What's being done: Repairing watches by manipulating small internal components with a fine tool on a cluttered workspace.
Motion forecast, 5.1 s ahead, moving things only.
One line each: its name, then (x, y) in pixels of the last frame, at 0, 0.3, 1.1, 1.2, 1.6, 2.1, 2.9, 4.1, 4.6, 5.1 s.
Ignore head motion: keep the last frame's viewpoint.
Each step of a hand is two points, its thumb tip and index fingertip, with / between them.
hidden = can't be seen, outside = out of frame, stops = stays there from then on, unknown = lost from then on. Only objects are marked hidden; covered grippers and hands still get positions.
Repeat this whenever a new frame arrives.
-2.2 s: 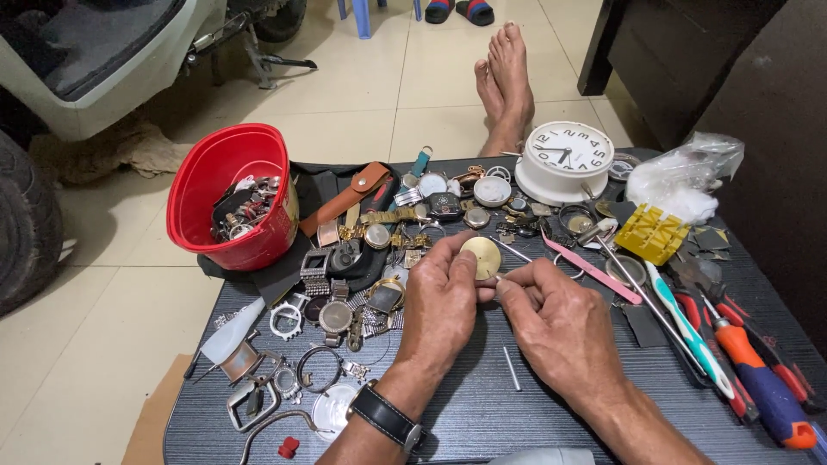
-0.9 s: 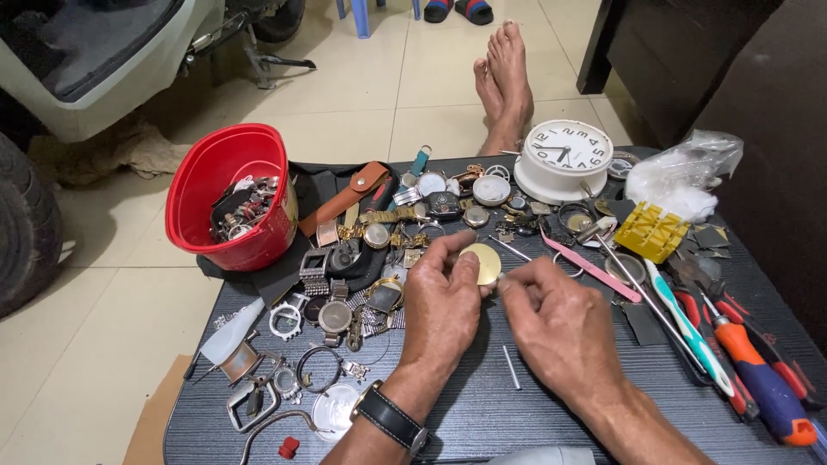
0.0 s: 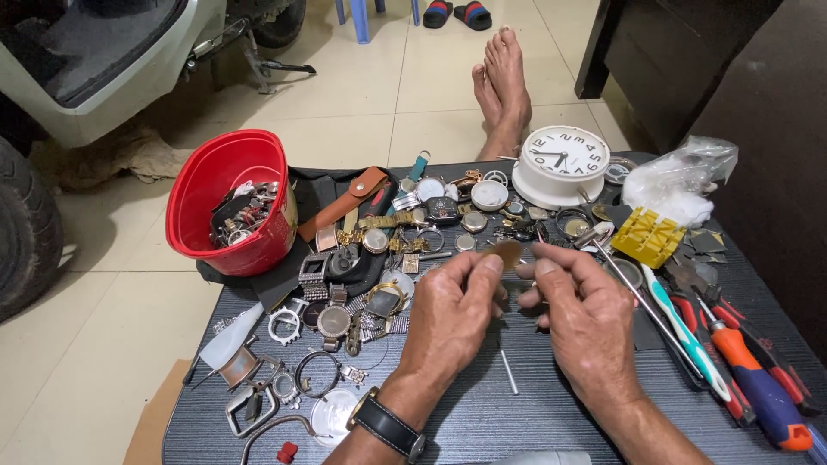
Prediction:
round gold watch dial: (507, 254) (489, 249) (491, 271) (491, 270) (500, 282) (516, 277) (513, 273) (509, 282) stops
black-faced square watch case: (441, 208) (441, 208) (441, 208) (441, 208) (441, 208) (441, 208) (441, 208) (453, 206) (420, 155) (424, 176)
small thin metal tool: (525, 262) (509, 272) (510, 271) (511, 271) (516, 268) (553, 275) (549, 271) (543, 272) stops
left hand: (497, 268)/(508, 278) (485, 266)/(494, 279) (483, 278)/(481, 244) (492, 283)/(489, 249) (492, 270)/(499, 275) (489, 276)/(488, 255) (414, 147)/(416, 198) (454, 212)/(441, 204) (409, 150)/(417, 149) (420, 176)/(411, 152)
right hand: (543, 272)/(536, 251) (520, 286)/(515, 279) (514, 287)/(513, 276) (516, 287)/(515, 274) (521, 283)/(512, 266) (529, 286)/(534, 264) (530, 279)/(531, 261) stops

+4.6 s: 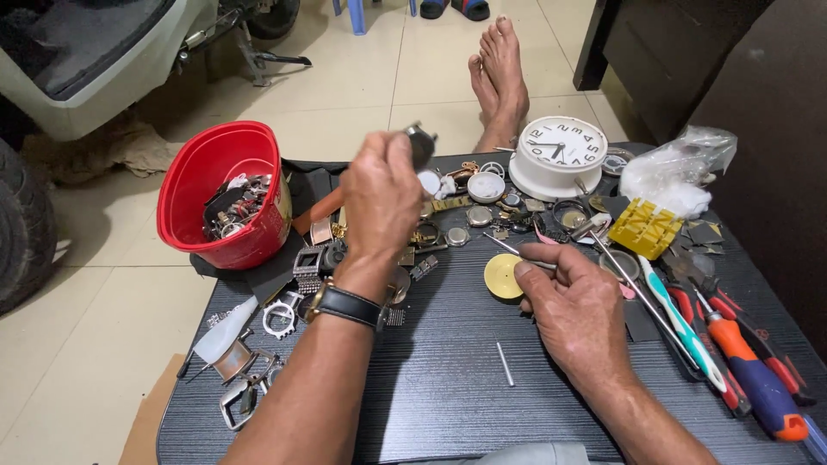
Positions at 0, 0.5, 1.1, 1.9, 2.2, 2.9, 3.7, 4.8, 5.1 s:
round gold watch dial: (505, 275) (505, 276) (524, 242) (538, 241) stops
black-faced square watch case: (416, 146) (420, 167) (402, 162) (460, 231) (478, 245) (478, 247) (475, 249) (454, 201) (453, 200)
small thin metal tool: (540, 265) (540, 265) hidden hidden hidden hidden hidden (503, 256) (504, 256)
left hand: (405, 141)/(414, 141) (416, 167)/(407, 143) (394, 169)/(370, 133) (457, 236)/(439, 208) (466, 255)/(466, 217) (486, 265)/(482, 242) (489, 257)/(481, 238) (448, 200)/(446, 186) (443, 200)/(442, 180)
right hand: (524, 276)/(525, 257) (524, 276)/(525, 257) (546, 239)/(542, 223) (523, 250)/(522, 232) (511, 260)/(511, 247) (521, 257)/(512, 262) (520, 261)/(514, 260) (512, 264)/(509, 260) (512, 265)/(509, 259)

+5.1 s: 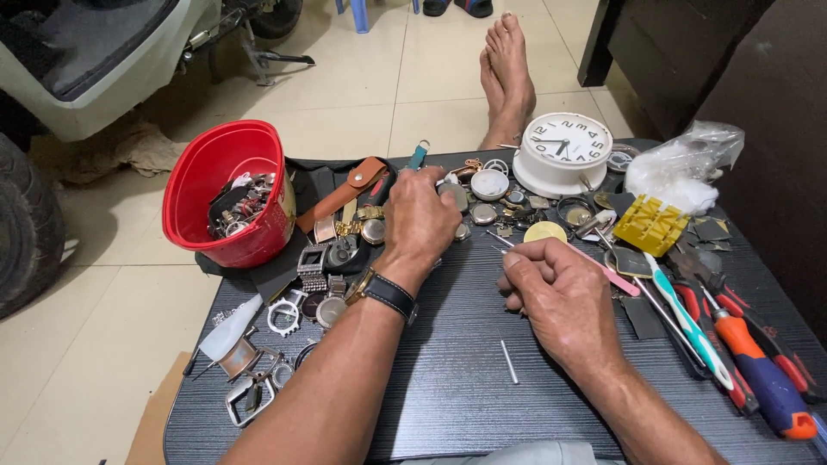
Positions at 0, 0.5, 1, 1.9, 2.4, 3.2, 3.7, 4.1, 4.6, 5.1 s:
small round silver watch case: (483, 213) (483, 213) (483, 213) (481, 214) (485, 191) (490, 245) (498, 251) (485, 244) stops
left hand: (442, 196)/(442, 176) (430, 156)/(432, 138) (461, 175)/(456, 170) (481, 221)/(478, 212) (478, 186)/(482, 195) (473, 236)/(490, 240) (487, 237)/(500, 254) (480, 242)/(491, 237) stops

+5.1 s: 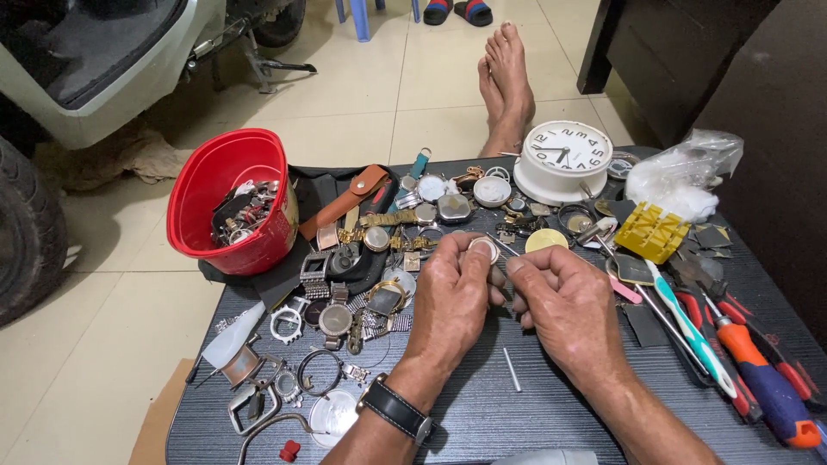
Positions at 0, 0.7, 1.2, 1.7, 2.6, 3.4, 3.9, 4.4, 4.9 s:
left hand: (486, 248)/(494, 247) (495, 256)/(496, 255) (486, 248)/(499, 255) (466, 240)/(482, 240) (491, 245)/(494, 247) (470, 244)/(475, 227) (474, 248)/(485, 234) (476, 248)/(491, 235) (486, 247)/(475, 244)

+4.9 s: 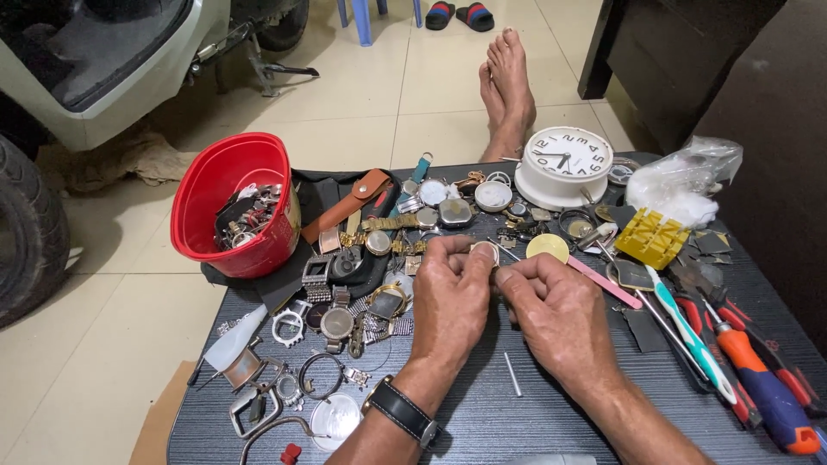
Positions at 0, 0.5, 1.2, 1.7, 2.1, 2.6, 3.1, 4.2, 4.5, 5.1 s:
left hand: (486, 250)/(475, 247) (481, 251)/(482, 241) (474, 251)/(484, 242) (471, 247)/(472, 244) (481, 250)/(482, 241) (484, 252)/(488, 247) (480, 251)/(489, 242) (474, 246)/(479, 243) (475, 248)/(479, 246) (488, 247)/(503, 256)

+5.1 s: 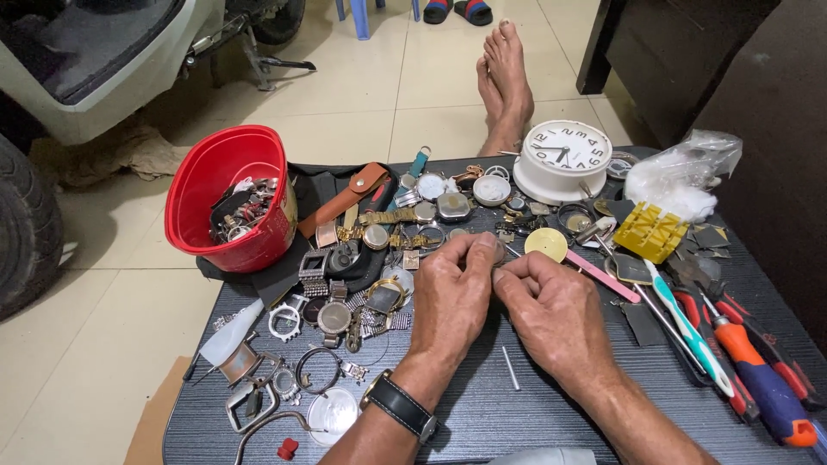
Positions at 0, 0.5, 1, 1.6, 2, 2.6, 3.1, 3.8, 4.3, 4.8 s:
left hand: (486, 243)/(502, 253) (477, 248)/(483, 238) (477, 248)/(483, 241) (480, 249)/(479, 244) (479, 249)/(481, 241) (481, 249)/(485, 236) (483, 251)/(489, 239) (487, 246)/(478, 242) stops

